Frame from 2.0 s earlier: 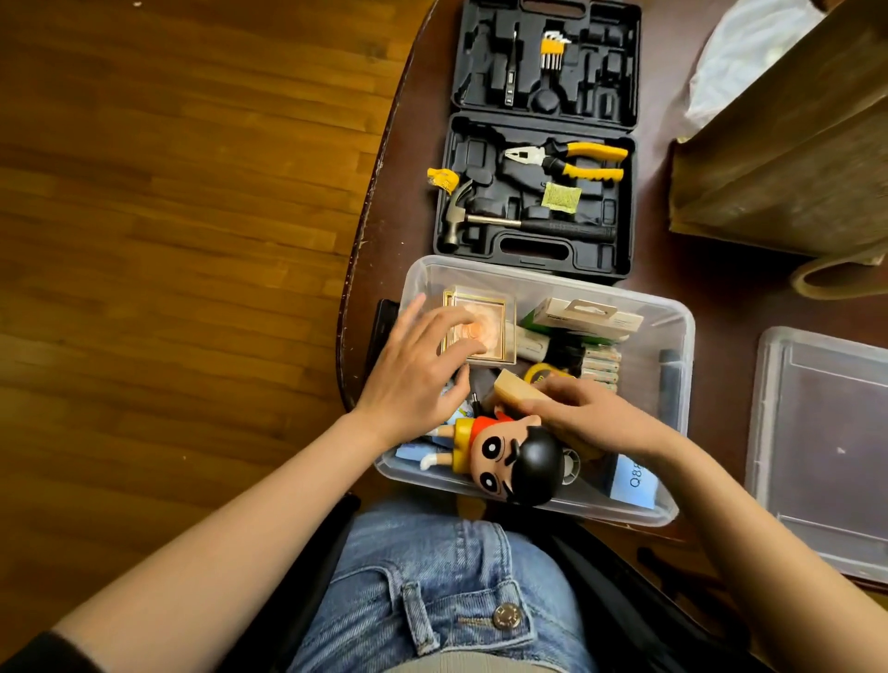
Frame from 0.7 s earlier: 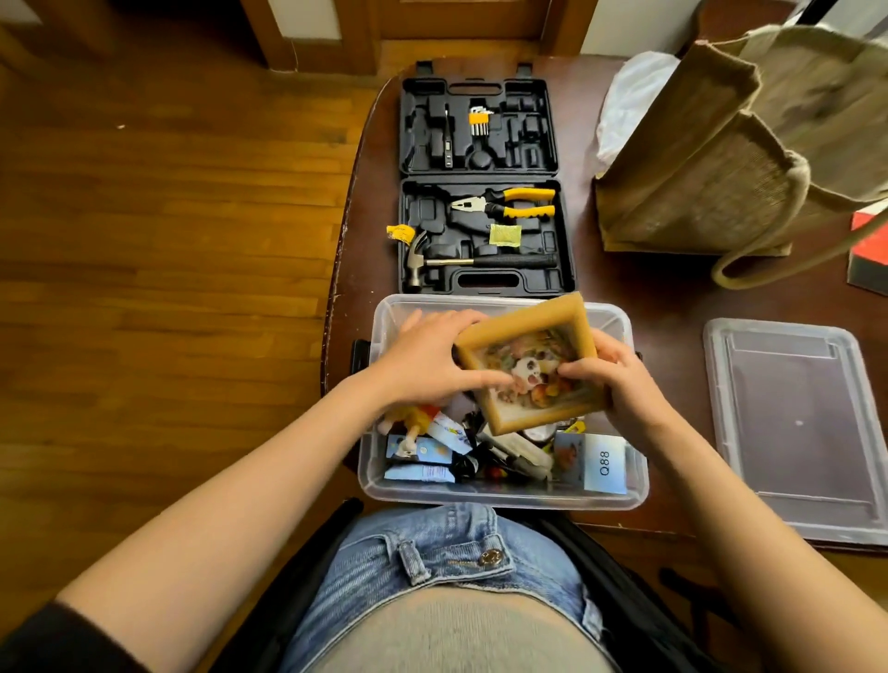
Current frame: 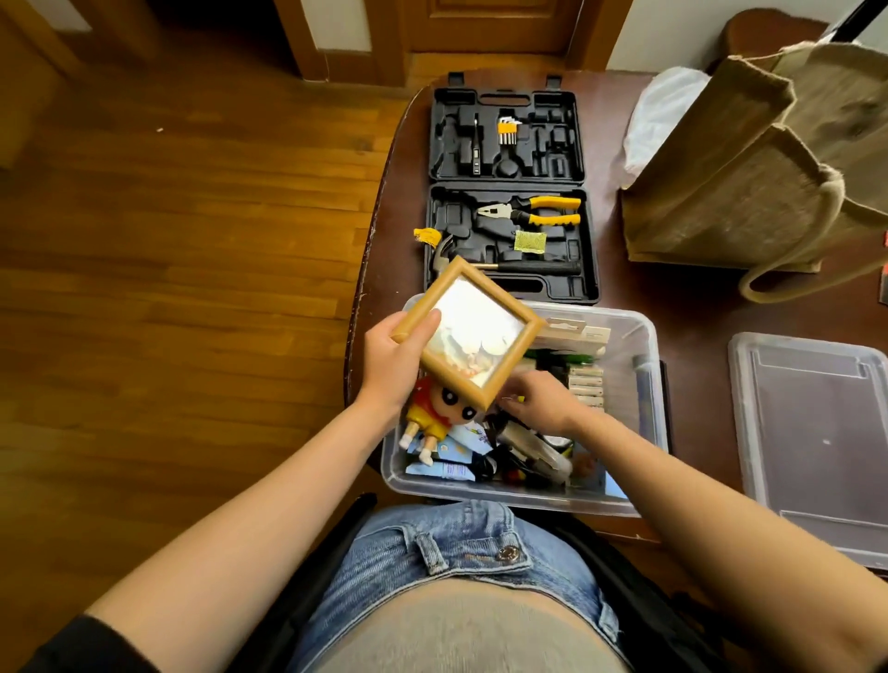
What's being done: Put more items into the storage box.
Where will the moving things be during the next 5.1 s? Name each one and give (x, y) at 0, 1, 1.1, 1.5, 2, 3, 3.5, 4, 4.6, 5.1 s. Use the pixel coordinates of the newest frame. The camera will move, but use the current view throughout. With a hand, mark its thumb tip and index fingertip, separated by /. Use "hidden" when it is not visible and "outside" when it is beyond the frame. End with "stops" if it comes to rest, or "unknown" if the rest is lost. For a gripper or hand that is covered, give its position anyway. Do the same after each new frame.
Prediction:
blue Q88 mini fan box: (609, 484) (609, 484) (609, 484) (609, 484) (609, 484) (602, 471) (568, 467) (528, 465) (519, 410) (519, 410)
yellow utility knife: hidden hidden hidden hidden hidden hidden (618, 488) (585, 436) (545, 373) hidden
right hand: (500, 402)/(488, 409) (582, 399)/(590, 393) (595, 407)/(596, 403) (591, 415)/(595, 406) (591, 400)/(584, 395) (597, 438)/(601, 442) (556, 452)/(580, 472) (553, 448)/(568, 480) (556, 372)/(561, 397) (600, 398)/(589, 399)

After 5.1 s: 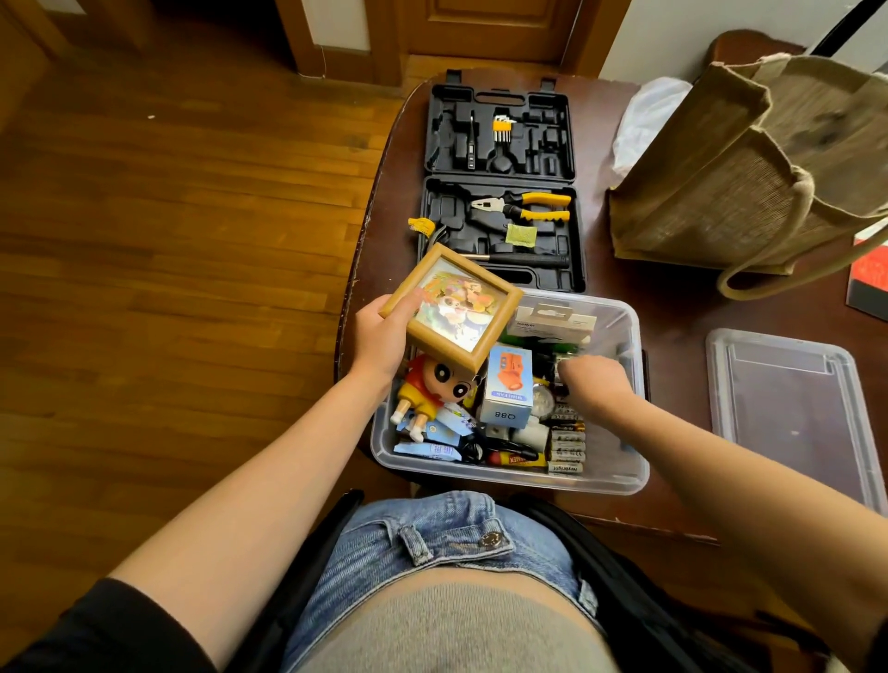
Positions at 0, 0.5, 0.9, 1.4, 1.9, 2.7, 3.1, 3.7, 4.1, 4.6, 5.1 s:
blue Q88 mini fan box: (508, 386) (508, 386) (508, 386) (502, 377) (570, 415) (577, 374) stops
right hand: (585, 385)/(573, 386) (574, 407)/(571, 407) (522, 355)/(539, 393) (513, 354)/(520, 388) (543, 368)/(551, 357) (506, 407)/(522, 403) (490, 432)/(498, 427) (510, 443)/(488, 434) (502, 444)/(491, 439) (495, 421)/(460, 404) (474, 406)/(470, 407)

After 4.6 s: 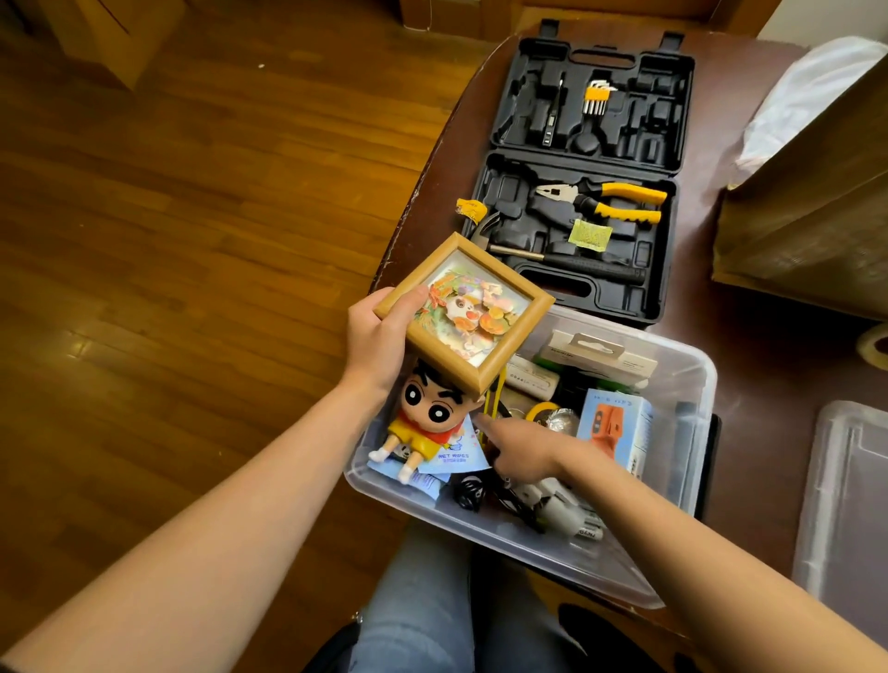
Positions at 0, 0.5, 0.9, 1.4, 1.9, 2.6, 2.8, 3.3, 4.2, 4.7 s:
blue Q88 mini fan box: (613, 433) (613, 433) (613, 433) (613, 433) (608, 439) (533, 427) (514, 433) stops
right hand: (501, 457)/(468, 425) (485, 431)/(482, 430) (475, 433)/(479, 441) (514, 397)/(529, 399) (583, 435)/(620, 399) (536, 480)/(562, 396) (583, 435)/(578, 429) (602, 476)/(604, 487) (564, 404)/(565, 417) (570, 410)/(559, 411)

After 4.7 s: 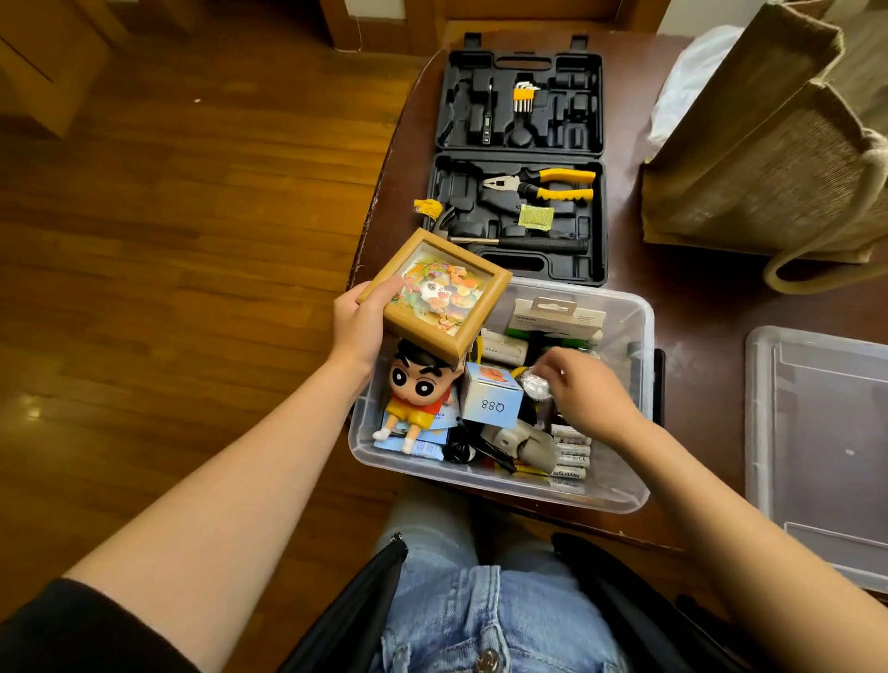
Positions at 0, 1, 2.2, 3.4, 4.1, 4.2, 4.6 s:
wooden picture frame: (438, 294) (438, 296) (480, 293) (422, 313) stops
blue Q88 mini fan box: (490, 395) (490, 395) (592, 348) (606, 367) stops
coiled black cable: (465, 447) (465, 447) (465, 447) (459, 439) (476, 443) (471, 445) (491, 444)
left hand: (399, 278)/(404, 279) (398, 276)/(402, 277) (440, 295)/(446, 275) (383, 317)/(386, 309) stops
right hand: (541, 365)/(532, 369) (556, 389)/(550, 399) (608, 363)/(608, 340) (445, 458)/(480, 446) (468, 451)/(490, 430) (469, 442)/(486, 432) (493, 437)/(500, 427)

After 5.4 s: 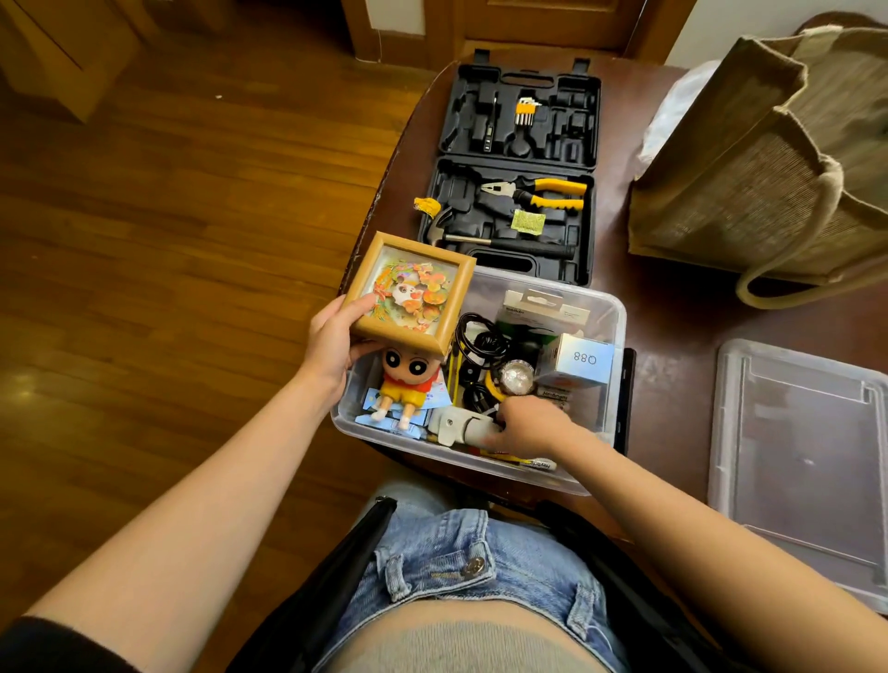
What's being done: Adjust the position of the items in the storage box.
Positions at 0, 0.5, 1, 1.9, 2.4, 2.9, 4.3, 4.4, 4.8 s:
wooden picture frame: (409, 293) (409, 293) (409, 293) (477, 314) (489, 410) (495, 437) (494, 444) (494, 445) (487, 440)
white handheld mini fan: (466, 429) (503, 399) (474, 342) stops
left hand: (371, 294)/(375, 286) (371, 295)/(376, 288) (372, 295)/(376, 288) (436, 316)/(442, 292) (470, 404)/(486, 380) (465, 446)/(488, 419) (477, 449)/(503, 429) (480, 451)/(505, 432) (477, 421)/(495, 413)
right hand: (475, 437)/(513, 445) (491, 401)/(525, 405) (509, 409)/(519, 416) (552, 303)/(528, 324) (518, 382)/(497, 385) (499, 410)/(506, 433) (546, 436)/(540, 434) (551, 423)/(546, 424) (526, 405)/(529, 419)

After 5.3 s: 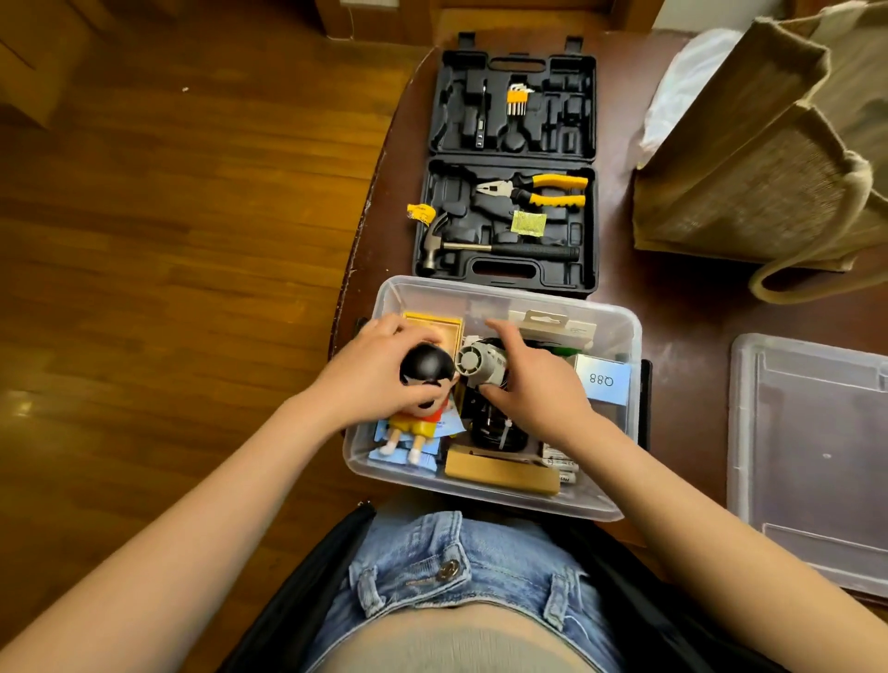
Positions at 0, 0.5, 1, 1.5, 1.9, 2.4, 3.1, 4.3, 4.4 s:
cartoon boy doll: (420, 393) (424, 379) (483, 360) stops
clear gold-edged box with rose: (436, 330) (436, 330) (436, 330) (426, 342) (421, 341) (439, 347) (421, 394) (413, 418) (414, 419)
white handheld mini fan: (481, 364) (518, 353) (539, 361) (564, 371) (564, 371) hidden hidden hidden hidden
bunch of blue wet wipe packets: (422, 440) (422, 440) (422, 440) (398, 427) (436, 410) (589, 350) (569, 357) (573, 314) (573, 314)
left hand: (445, 387)/(447, 336) (462, 391)/(460, 342) (470, 348)/(487, 307) (406, 324)/(423, 323) (392, 306)/(416, 307) (424, 371)/(459, 303) (415, 422)/(455, 348) (406, 438)/(441, 365) (405, 440)/(440, 368)
right hand: (480, 381)/(487, 323) (499, 359)/(515, 332) (534, 345)/(533, 340) (413, 439)/(407, 394) (446, 426)/(454, 388) (601, 334)/(598, 328) (592, 336)/(607, 321) (460, 396)/(458, 388) (456, 401)/(462, 393)

